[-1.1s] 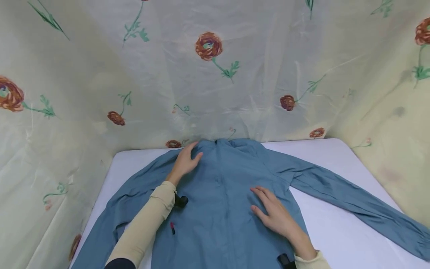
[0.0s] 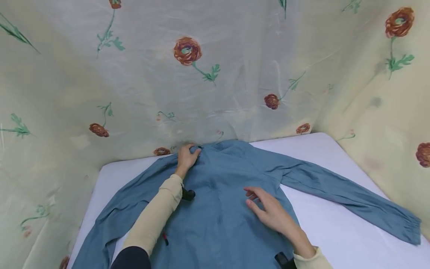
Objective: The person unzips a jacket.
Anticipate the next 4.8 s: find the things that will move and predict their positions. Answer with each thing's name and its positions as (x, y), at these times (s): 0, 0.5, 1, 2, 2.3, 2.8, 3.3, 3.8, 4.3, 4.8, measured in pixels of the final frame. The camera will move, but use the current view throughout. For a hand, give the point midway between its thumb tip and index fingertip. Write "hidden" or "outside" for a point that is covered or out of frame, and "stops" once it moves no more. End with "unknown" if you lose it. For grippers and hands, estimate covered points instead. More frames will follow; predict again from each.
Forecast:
right hand: (250, 191) (223, 163) (215, 147) (208, 149) (207, 147) (207, 146) (206, 147) (204, 147) (206, 148) (208, 150)

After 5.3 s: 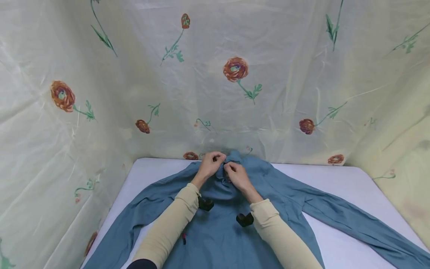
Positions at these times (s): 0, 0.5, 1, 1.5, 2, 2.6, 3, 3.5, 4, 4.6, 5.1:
left hand: (234, 156) (231, 152) (230, 152) (229, 152) (227, 152) (226, 152) (226, 152) (234, 167) (232, 163) stops
right hand: (232, 166) (235, 167) (236, 169) (237, 172) (236, 175) (236, 179) (238, 177) (235, 176) (234, 177) (235, 180) (235, 183)

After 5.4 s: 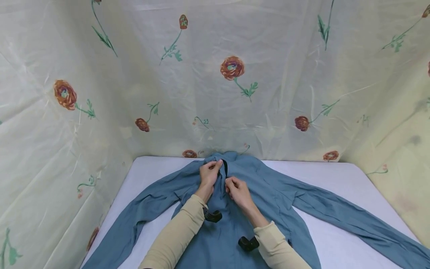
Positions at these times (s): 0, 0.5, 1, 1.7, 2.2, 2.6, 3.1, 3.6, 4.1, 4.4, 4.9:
left hand: (229, 159) (229, 158) (228, 158) (227, 159) (226, 158) (225, 157) (224, 157) (226, 161) (231, 178) (230, 175) (230, 175)
right hand: (233, 179) (233, 180) (233, 182) (233, 184) (233, 186) (232, 187) (231, 190) stops

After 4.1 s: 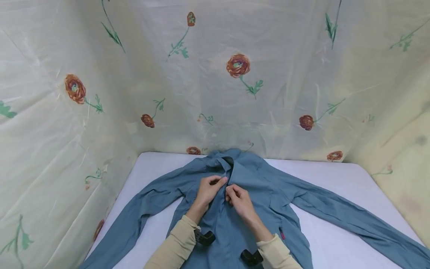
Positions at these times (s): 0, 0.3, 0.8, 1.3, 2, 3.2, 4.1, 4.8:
left hand: (234, 175) (234, 172) (233, 172) (233, 172) (233, 170) (228, 168) (227, 166) (236, 184)
right hand: (234, 186) (234, 186) (234, 188) (233, 191) (234, 194) (232, 197) (231, 201) (234, 200)

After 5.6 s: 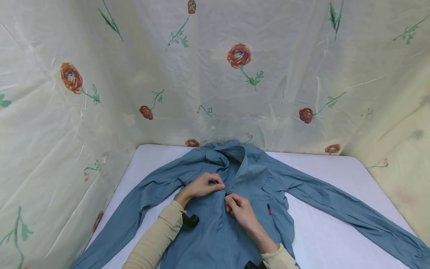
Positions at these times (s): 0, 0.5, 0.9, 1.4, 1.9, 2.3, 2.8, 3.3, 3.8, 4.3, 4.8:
left hand: (231, 184) (230, 183) (229, 182) (227, 179) (237, 196) (232, 198) (231, 197) (230, 196) (229, 194) (231, 195) (235, 211)
right hand: (233, 196) (234, 200) (234, 201) (234, 203) (235, 204) (233, 205) (233, 211) (234, 215) (236, 218) stops

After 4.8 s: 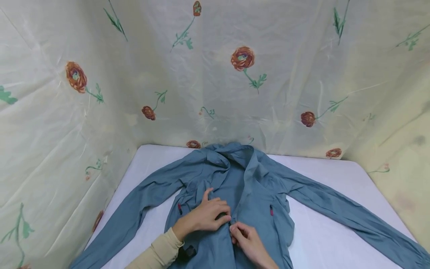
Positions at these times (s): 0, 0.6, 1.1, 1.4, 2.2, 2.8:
left hand: (236, 213) (235, 209) (232, 205) (228, 203) (219, 195) (216, 193)
right hand: (237, 223) (237, 223) (238, 225) (238, 229) (238, 236) (238, 239)

